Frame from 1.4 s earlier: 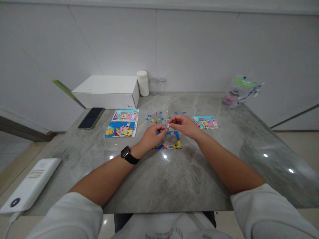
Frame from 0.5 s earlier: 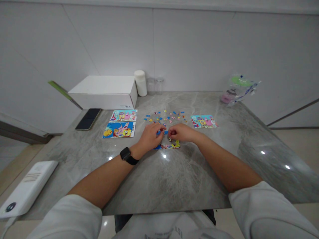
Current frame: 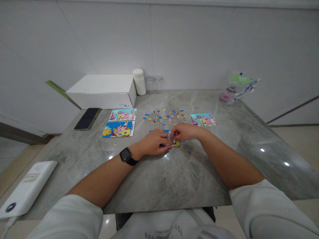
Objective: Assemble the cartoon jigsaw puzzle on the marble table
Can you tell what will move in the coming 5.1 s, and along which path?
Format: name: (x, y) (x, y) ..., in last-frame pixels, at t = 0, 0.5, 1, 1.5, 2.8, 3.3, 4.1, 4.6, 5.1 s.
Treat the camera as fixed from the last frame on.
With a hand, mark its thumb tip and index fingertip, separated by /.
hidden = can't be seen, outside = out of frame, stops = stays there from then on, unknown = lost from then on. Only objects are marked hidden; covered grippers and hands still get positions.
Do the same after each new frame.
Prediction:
left hand: (170, 148)/(172, 147) (170, 150)/(172, 150) (171, 150)/(171, 151) (170, 150)/(171, 150) (169, 146)/(170, 147) (165, 139)/(167, 140) (158, 128)/(161, 129) (143, 116)/(145, 114) (143, 115)/(145, 113)
right hand: (177, 140)/(174, 140) (177, 139)/(174, 140) (176, 139)/(174, 140) (176, 138)/(174, 138) (180, 140)/(178, 139) (183, 115)/(182, 116) (183, 111)/(181, 112) (179, 113)/(177, 113) (166, 108)/(164, 106)

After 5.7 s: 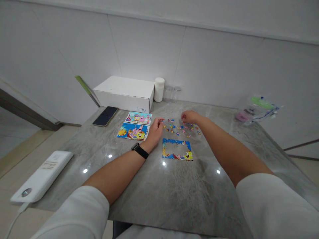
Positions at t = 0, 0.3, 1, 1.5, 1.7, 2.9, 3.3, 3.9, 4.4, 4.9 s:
pale yellow puzzle piece: (182, 119) (187, 117) (183, 139) (180, 138) (180, 139) (183, 150) (183, 152) (185, 154) stops
left hand: (163, 123)/(164, 120) (170, 129)/(172, 125) (180, 145)/(182, 140) (183, 145)/(182, 138) (181, 143)/(180, 138) (184, 155)/(184, 151) (183, 155)/(183, 152) (181, 158)/(186, 159) stops
right hand: (184, 122)/(182, 120) (189, 119)/(186, 118) (185, 138)/(184, 138) (181, 139)/(181, 138) (182, 139)/(181, 138) (187, 135)/(184, 135) stops

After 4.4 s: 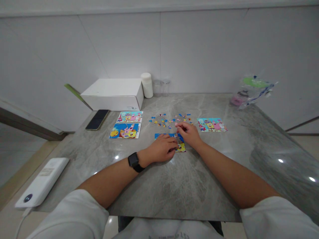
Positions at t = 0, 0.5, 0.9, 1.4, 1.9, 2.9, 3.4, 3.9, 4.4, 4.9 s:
blue, pink and white puzzle piece: (161, 115) (161, 115) (161, 115) (161, 115) (161, 115) (161, 115) (160, 116) (177, 126) (176, 135) (174, 136)
left hand: (175, 151)/(179, 150) (176, 150)/(178, 151) (177, 149)/(178, 150) (173, 138)/(177, 136) (150, 124)/(153, 118) (152, 123)/(155, 118) (152, 122)/(155, 117) (163, 130)/(167, 128) (170, 141)/(173, 137) (171, 143)/(174, 139)
right hand: (178, 128)/(175, 127) (177, 128)/(175, 128) (177, 128)/(175, 129) (179, 127)/(176, 127) (180, 127)/(177, 125) (167, 114)/(166, 113) (162, 115)/(159, 115) (179, 127)/(176, 127) (178, 134)/(178, 134) (177, 137)/(177, 138)

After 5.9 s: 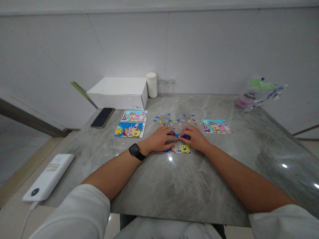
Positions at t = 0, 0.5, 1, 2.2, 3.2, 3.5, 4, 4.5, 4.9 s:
left hand: (175, 145)/(180, 141) (175, 146)/(180, 141) (175, 146)/(180, 141) (161, 120)/(161, 126) (157, 125)/(160, 120) (157, 125)/(159, 122) (158, 128)/(160, 125) (158, 125)/(160, 125) (164, 120)/(164, 120)
right hand: (180, 138)/(180, 138) (182, 138)/(181, 139) (182, 139)/(181, 140) (186, 131)/(182, 131) (188, 132)/(183, 126) (188, 132)/(183, 126) (187, 132)/(182, 128) (187, 132)/(183, 128) (184, 127)/(180, 123)

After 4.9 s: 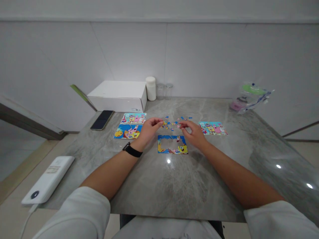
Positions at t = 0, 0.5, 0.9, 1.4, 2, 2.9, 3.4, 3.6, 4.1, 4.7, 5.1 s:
yellow puzzle piece: (164, 123) (164, 125) (163, 139) (161, 146) stops
left hand: (163, 123)/(162, 122) (157, 125)/(157, 119) (157, 142)/(157, 140) (160, 151)/(157, 148) (160, 151)/(157, 147) (161, 151)/(160, 149) (161, 152)/(161, 150) (161, 151)/(161, 150) (158, 144)/(159, 145) (154, 134)/(154, 136) (154, 134)/(155, 136)
right hand: (182, 129)/(178, 125) (164, 124)/(165, 124) (164, 138)/(163, 139) (164, 145)/(160, 146) (164, 146)/(162, 146) (166, 146)/(162, 147) unknown

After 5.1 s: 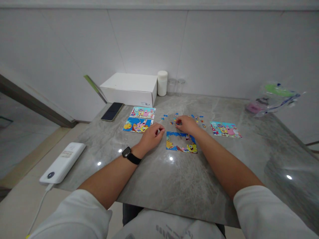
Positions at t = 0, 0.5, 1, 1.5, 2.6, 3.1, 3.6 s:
yellow patterned puzzle piece: (176, 125) (178, 127) (176, 136) (174, 143) stops
left hand: (164, 130)/(164, 132) (166, 134)/(167, 134) (167, 140)/(170, 139) (170, 147)/(172, 147) (170, 148)/(172, 149) stops
right hand: (177, 126)/(176, 124) (176, 128)/(176, 126) (177, 135)/(176, 135) (176, 142)/(174, 142) (175, 143)/(172, 143) (174, 143)/(172, 144) (175, 140)/(173, 140)

